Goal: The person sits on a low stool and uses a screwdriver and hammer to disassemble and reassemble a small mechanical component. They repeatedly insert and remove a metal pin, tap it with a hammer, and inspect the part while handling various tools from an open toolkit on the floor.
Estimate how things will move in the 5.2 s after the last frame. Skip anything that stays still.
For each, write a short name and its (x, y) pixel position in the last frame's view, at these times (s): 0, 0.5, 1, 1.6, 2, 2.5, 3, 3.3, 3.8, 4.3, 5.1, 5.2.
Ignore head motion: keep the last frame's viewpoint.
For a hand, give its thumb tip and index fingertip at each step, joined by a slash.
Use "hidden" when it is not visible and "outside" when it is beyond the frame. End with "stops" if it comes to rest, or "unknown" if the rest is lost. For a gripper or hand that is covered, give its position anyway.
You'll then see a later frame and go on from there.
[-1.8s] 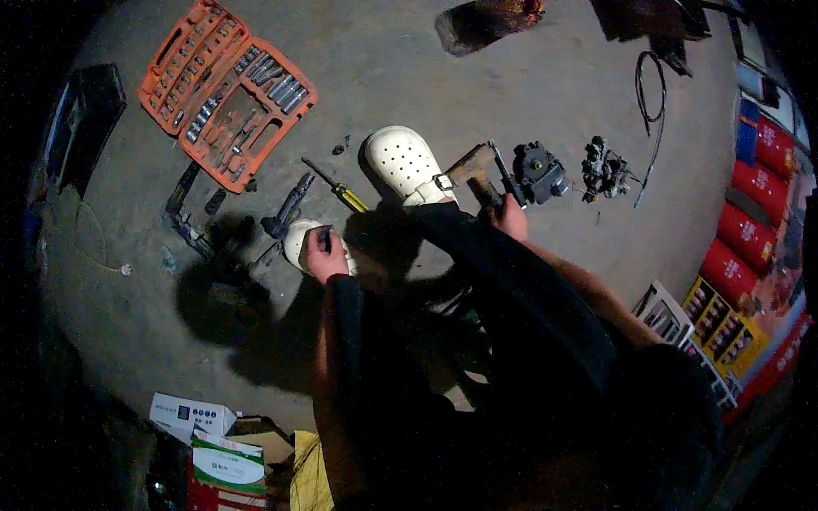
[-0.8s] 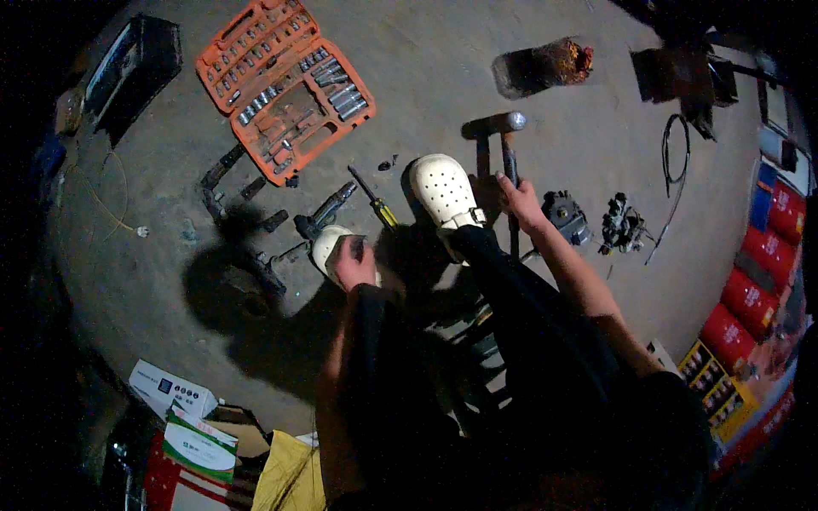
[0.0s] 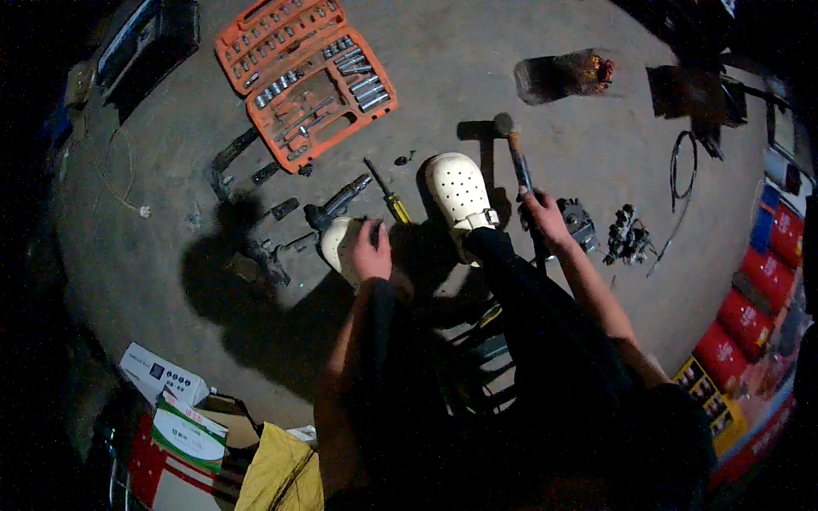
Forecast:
hammer with dark handle: (524, 179) (534, 177) (535, 181) (510, 165) (536, 176) (536, 179) (517, 179) stops
small dark mechanical component: (374, 234) (458, 121) (452, 126) (445, 137) (455, 134) (446, 137) (436, 141) (405, 193) (406, 209) (410, 213) (370, 244) (369, 243)
left hand: (382, 225)/(377, 221) (464, 124)/(453, 119) (459, 127)/(447, 121) (451, 140)/(442, 133) (461, 138)/(450, 132) (473, 120)/(461, 116) (452, 148)/(435, 129) (424, 196)/(399, 172) (407, 212)/(389, 193) (421, 218)/(404, 198) (378, 238)/(362, 223) (377, 239)/(362, 224)
right hand: (520, 189)/(519, 200) (520, 195)/(528, 207) (521, 199)/(526, 208) (504, 183)/(511, 185) (521, 190)/(529, 199) (527, 203)/(540, 203) (529, 213)/(538, 200) (459, 190)/(455, 174) (429, 196)/(427, 200) (433, 216)/(433, 196) (623, 78)/(626, 80) (619, 75)/(623, 78)

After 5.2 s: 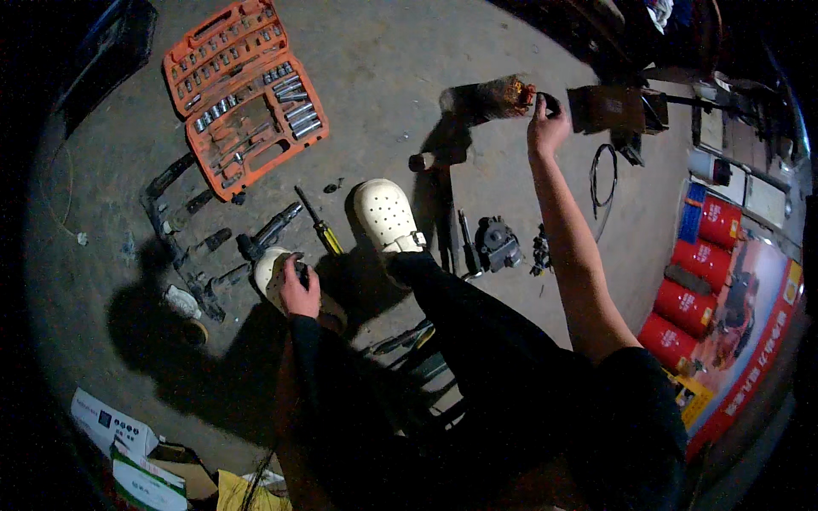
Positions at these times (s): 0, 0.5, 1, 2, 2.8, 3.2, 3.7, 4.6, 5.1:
black cylindrical ignition coil: (271, 227) (271, 227) (271, 227) (295, 212) (408, 503) outside (335, 489) outside (561, 508)
left hand: (309, 267)/(294, 253) (309, 266)/(296, 253) (312, 262)/(300, 250) (304, 218)/(293, 202) (351, 473)/(344, 432) (278, 481)/(246, 384) (338, 435)/(239, 421) (418, 492)/(347, 462) (509, 424)/(466, 424)
right hand: (541, 98)/(544, 100) (521, 124)/(524, 122) (365, 255)/(369, 242) (367, 228)/(372, 226) (401, 510)/(419, 428) outside/(330, 439) (587, 339)/(354, 270) outside/(295, 510) unknown

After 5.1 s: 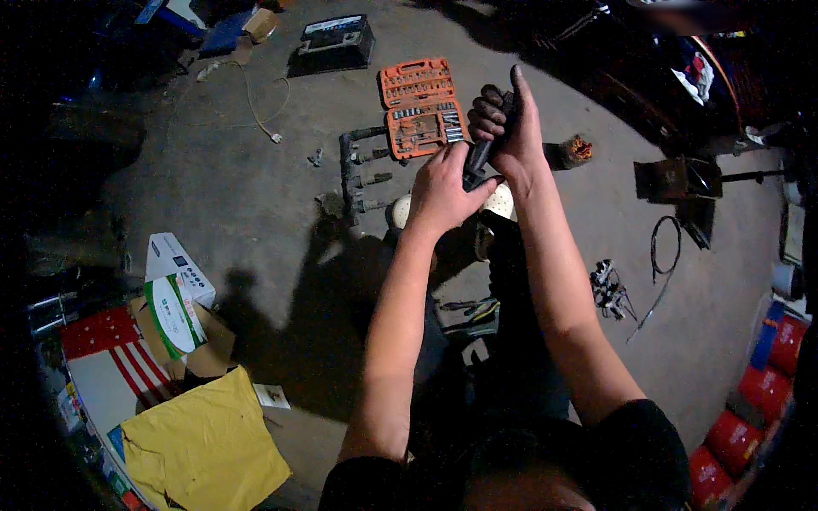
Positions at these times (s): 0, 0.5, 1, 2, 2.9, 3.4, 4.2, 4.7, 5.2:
black cylindrical ignition coil: (486, 142) (493, 144) (426, 116) (435, 117) (483, 129) (484, 138) (447, 140) (434, 202) (437, 206)
left hand: (492, 184)/(473, 144) (491, 169)/(467, 143) (394, 135)/(423, 142) (400, 131)/(427, 136) (432, 118)/(452, 126) (443, 130)/(458, 139) (383, 129)/(403, 126) (399, 140)/(420, 159) (425, 151)/(428, 154)
right hand: (515, 72)/(506, 105) (549, 84)/(524, 107) (554, 103)/(496, 94) (553, 95)/(493, 81) (540, 84)/(513, 102) (547, 85)/(529, 120) (509, 96)/(448, 103) (427, 178)/(420, 198) (413, 206)/(424, 211)

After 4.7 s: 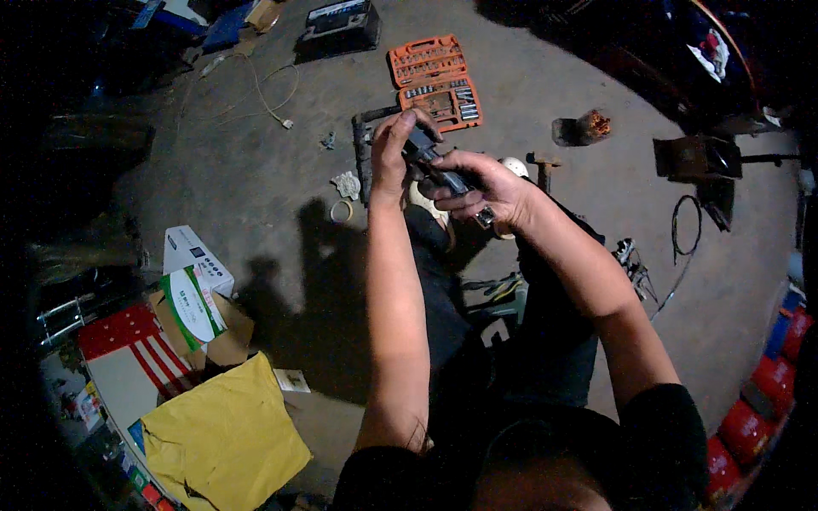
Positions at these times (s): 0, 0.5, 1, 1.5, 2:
black cylindrical ignition coil: (447, 178) (451, 182) (443, 186) (437, 184) (428, 156)
left hand: (407, 115)/(431, 134) (436, 126)/(439, 128) (438, 128)/(438, 137) (422, 125)/(421, 133) (416, 110)/(413, 119)
right hand: (438, 153)/(433, 174) (426, 183)/(437, 187) (424, 189)/(429, 193) (415, 186)/(418, 185) (428, 167)/(438, 162)

